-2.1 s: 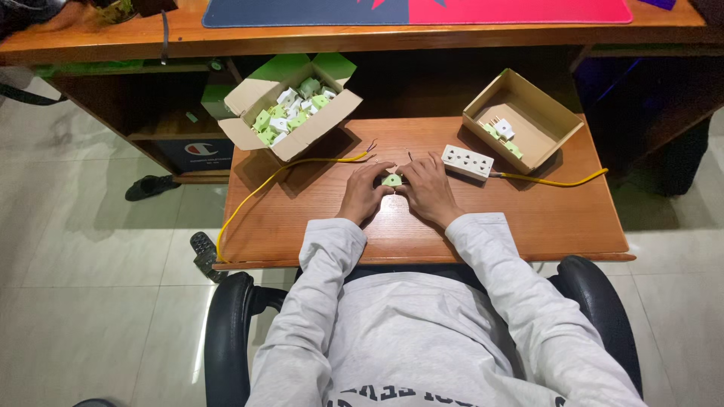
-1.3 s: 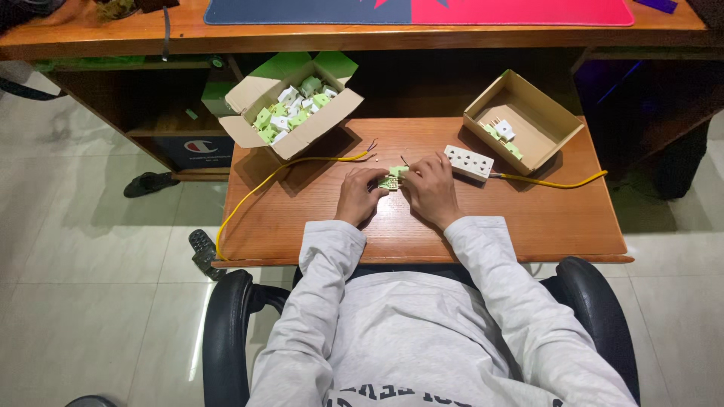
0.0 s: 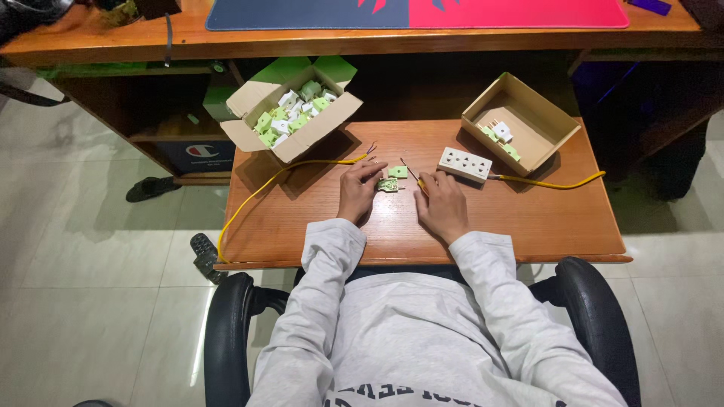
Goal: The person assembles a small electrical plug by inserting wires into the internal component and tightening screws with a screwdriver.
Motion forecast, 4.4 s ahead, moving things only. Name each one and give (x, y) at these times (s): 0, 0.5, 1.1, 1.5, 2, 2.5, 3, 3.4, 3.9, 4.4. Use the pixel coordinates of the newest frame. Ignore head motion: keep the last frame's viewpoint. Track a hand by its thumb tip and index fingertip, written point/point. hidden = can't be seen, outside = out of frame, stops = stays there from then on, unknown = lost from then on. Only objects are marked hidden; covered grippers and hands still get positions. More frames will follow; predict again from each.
right hand: (415, 193)/(419, 175) (422, 185)/(415, 179) (425, 183)/(419, 178) (427, 182)/(419, 177) (428, 178)/(429, 173) (428, 180)/(426, 169) (431, 179)/(423, 169) (426, 183)/(421, 171) stops

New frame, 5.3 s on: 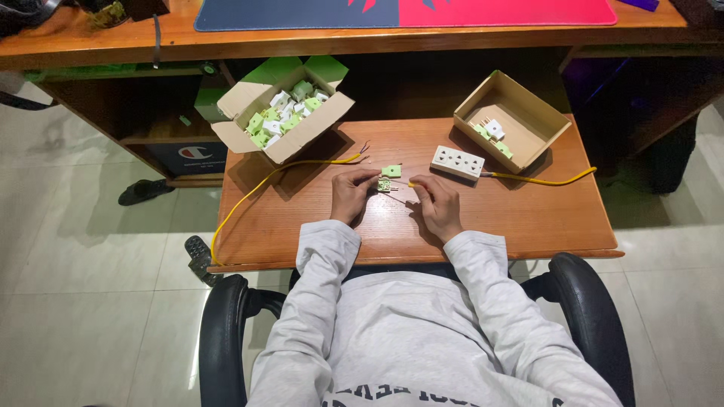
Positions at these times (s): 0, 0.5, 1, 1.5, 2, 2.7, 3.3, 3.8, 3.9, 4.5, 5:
yellow-handled screwdriver: (411, 184) (410, 186) (410, 186) (412, 183) (419, 179) (430, 176) (427, 177) (421, 183) stops
left hand: (379, 178)/(381, 169) (378, 178)/(375, 168) (380, 179)/(377, 170) (378, 178)/(378, 169) (379, 171)/(380, 163) (400, 189)/(399, 182) (395, 190)/(395, 181) (380, 170)/(378, 169) (383, 171)/(380, 171) (388, 177)/(383, 167) (380, 173)/(383, 161)
right hand: (414, 183)/(410, 180) (413, 187)/(407, 176) (415, 183)/(407, 180) (413, 184)/(408, 178) (420, 179)/(417, 174) (433, 174)/(430, 168) (429, 176)/(426, 171) (422, 181)/(419, 177) stops

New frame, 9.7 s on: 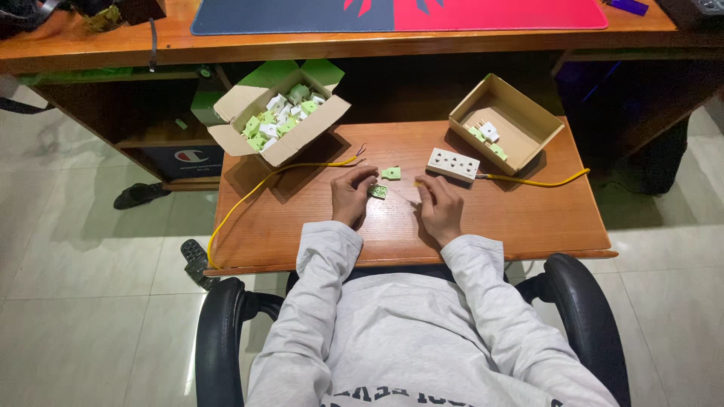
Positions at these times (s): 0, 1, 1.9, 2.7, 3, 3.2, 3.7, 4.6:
yellow-handled screwdriver: (417, 183) (403, 168) stops
yellow cable with stripped ends: (258, 187) (258, 187) (254, 189) (267, 199) stops
left hand: (374, 176)/(377, 166) (385, 183)/(383, 174) (365, 163)/(362, 152) (380, 181)/(378, 178) stops
right hand: (419, 183)/(415, 179) (381, 185)/(383, 185) (389, 185)/(392, 184) (380, 180)/(381, 177) stops

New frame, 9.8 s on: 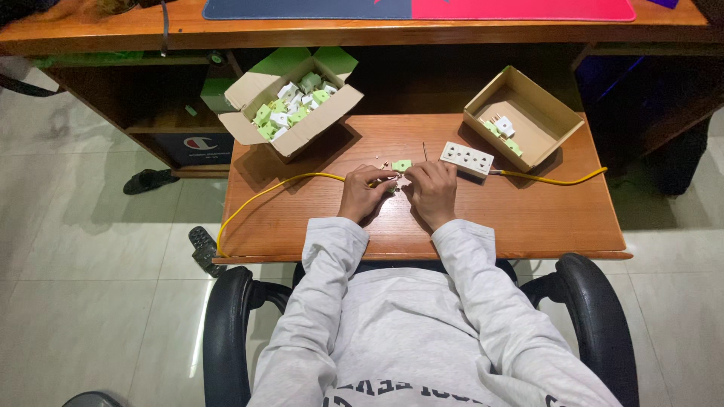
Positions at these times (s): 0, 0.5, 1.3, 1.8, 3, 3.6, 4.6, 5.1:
yellow-handled screwdriver: (427, 158) (425, 158) (426, 175) (429, 169) (417, 169) (414, 164) (407, 161) (407, 163)
right hand: (401, 181)/(406, 174) (401, 177)/(402, 176) (422, 186)/(428, 169) (440, 169)/(435, 166) (417, 164)/(420, 162) (404, 170)/(427, 156) (402, 170)/(403, 144) (405, 171)/(409, 154)

